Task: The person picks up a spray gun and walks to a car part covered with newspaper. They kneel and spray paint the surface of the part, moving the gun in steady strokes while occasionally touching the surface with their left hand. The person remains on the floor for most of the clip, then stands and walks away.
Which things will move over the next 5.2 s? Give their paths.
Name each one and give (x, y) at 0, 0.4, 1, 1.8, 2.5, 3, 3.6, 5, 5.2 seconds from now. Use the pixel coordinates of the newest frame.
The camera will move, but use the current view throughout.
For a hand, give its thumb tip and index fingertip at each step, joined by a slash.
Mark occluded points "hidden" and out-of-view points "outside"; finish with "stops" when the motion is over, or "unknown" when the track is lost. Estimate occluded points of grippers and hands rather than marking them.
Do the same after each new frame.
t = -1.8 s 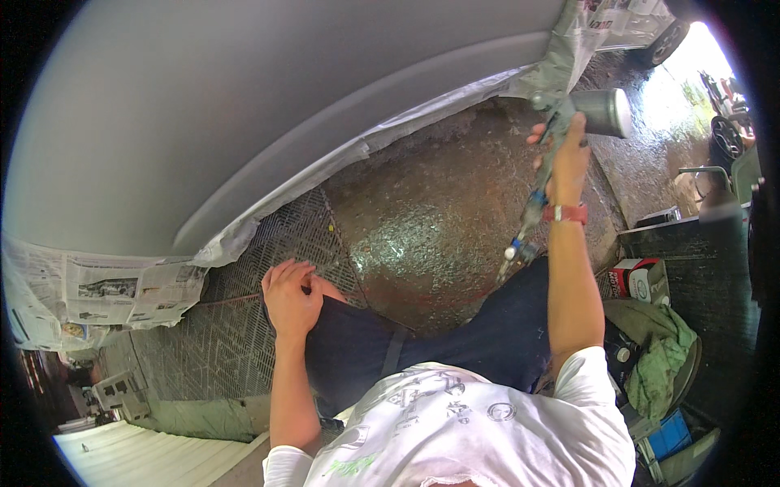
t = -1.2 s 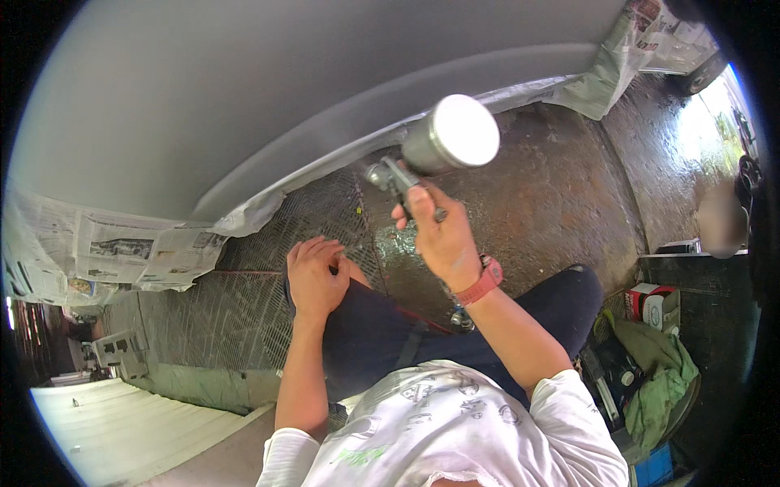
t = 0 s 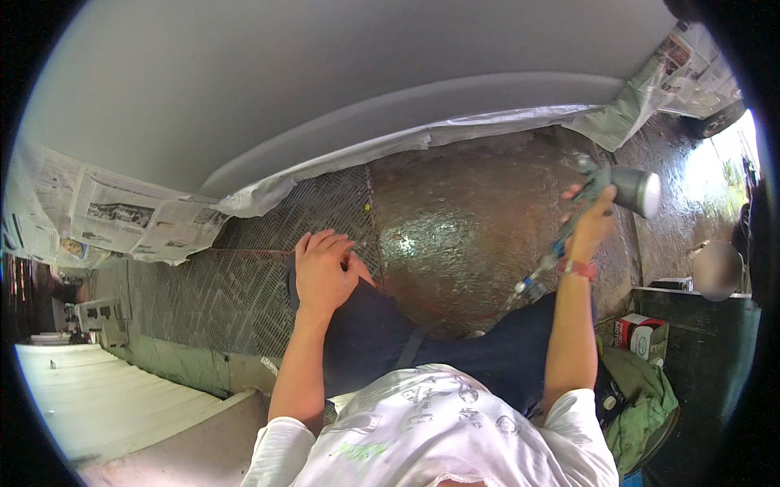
metal spray gun with paint cup: (602, 185) (403, 205) (439, 206) (371, 190) (446, 194) (302, 195) (541, 195) (608, 159) (493, 155)
round silver paint cup lid: (651, 195) (451, 179) (486, 193) (421, 155) (516, 168) (338, 142) (608, 197) (669, 172) (573, 139)
left hand: (351, 255)/(350, 245) (344, 258)/(345, 247) (328, 268)/(326, 258) (315, 280)/(314, 269) (335, 274)/(333, 260) (327, 275)/(324, 264) (338, 269)/(337, 257) (343, 259)/(343, 249) (347, 259)/(347, 248)
right hand: (610, 185)/(583, 182) (402, 222)/(396, 203) (428, 226)/(431, 203) (373, 206)/(365, 203) (455, 206)/(435, 204) (303, 210)/(301, 195) (549, 204)/(521, 188) (619, 168)/(584, 156) (504, 173)/(474, 167)

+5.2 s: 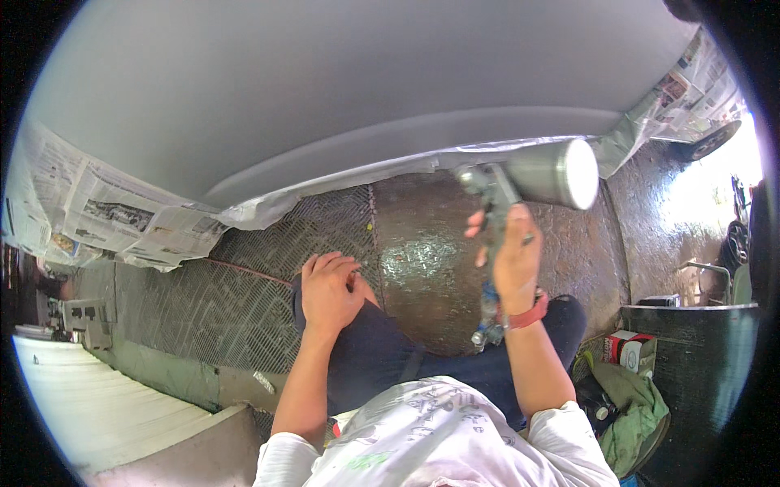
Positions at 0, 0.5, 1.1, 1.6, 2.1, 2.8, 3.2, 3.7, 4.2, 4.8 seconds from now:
metal spray gun with paint cup: (507, 185) (363, 184) (637, 206) (462, 173) (639, 196) (539, 178) (383, 270) (190, 448) (109, 263) (50, 281)
round silver paint cup lid: (580, 174) (434, 125) (692, 227) (522, 132) (671, 217) (615, 201) (529, 294) outside (99, 204) (43, 250)
left hand: (355, 277)/(355, 267) (354, 276)/(353, 266) (355, 277)/(354, 265) (351, 268)/(350, 258) (338, 276)/(337, 266) (353, 252)/(349, 240) (355, 357)/(340, 321) outside/(322, 473) (230, 467)/(250, 457) (54, 368)/(61, 365)
right hand: (518, 203)/(488, 195) (372, 203)/(355, 190) (648, 212)/(613, 193) (476, 193)/(446, 166) (647, 197)/(619, 188) (530, 205)/(537, 167) (345, 376)/(365, 257) outside/(222, 477) (114, 340)/(120, 266) (46, 303)/(59, 287)

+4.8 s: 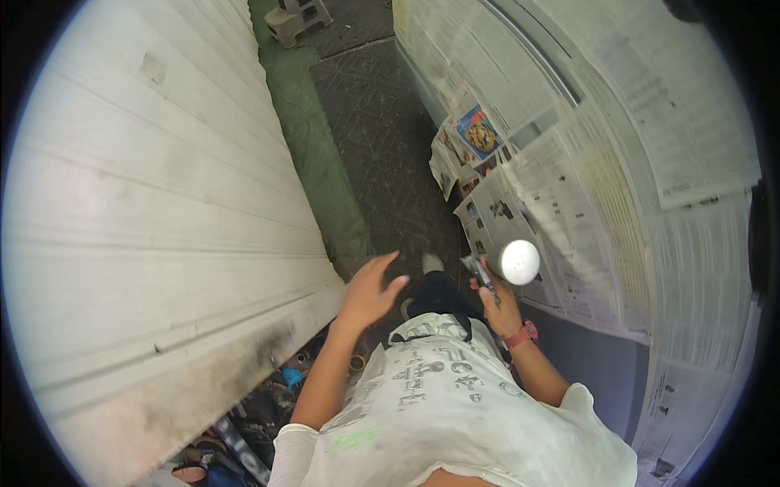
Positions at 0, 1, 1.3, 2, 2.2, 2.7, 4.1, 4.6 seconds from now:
metal spray gun with paint cup: (492, 270) (362, 28) (329, 4) outside outside outside (355, 29) (351, 46)
round silver paint cup lid: (519, 262) outside outside outside outside outside (340, 35) (333, 49)
left hand: (405, 282)/(394, 257) outside outside outside outside outside (399, 42)/(407, 39) (401, 44)/(410, 39)
right hand: (480, 289)/(482, 264) (335, 40)/(342, 40) (314, 7)/(324, 10) outside outside outside (348, 22)/(362, 34) (346, 42)/(358, 50)

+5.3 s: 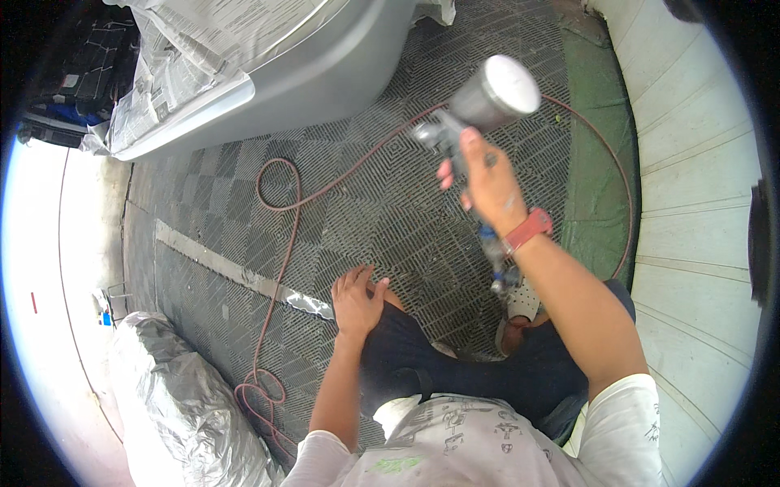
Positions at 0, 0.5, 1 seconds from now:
metal spray gun with paint cup: (461, 124) (496, 96) (535, 64)
round silver paint cup lid: (511, 85) (564, 46) (606, 34)
right hand: (464, 129)/(441, 147) (511, 100)/(476, 111) (540, 58)/(512, 69)

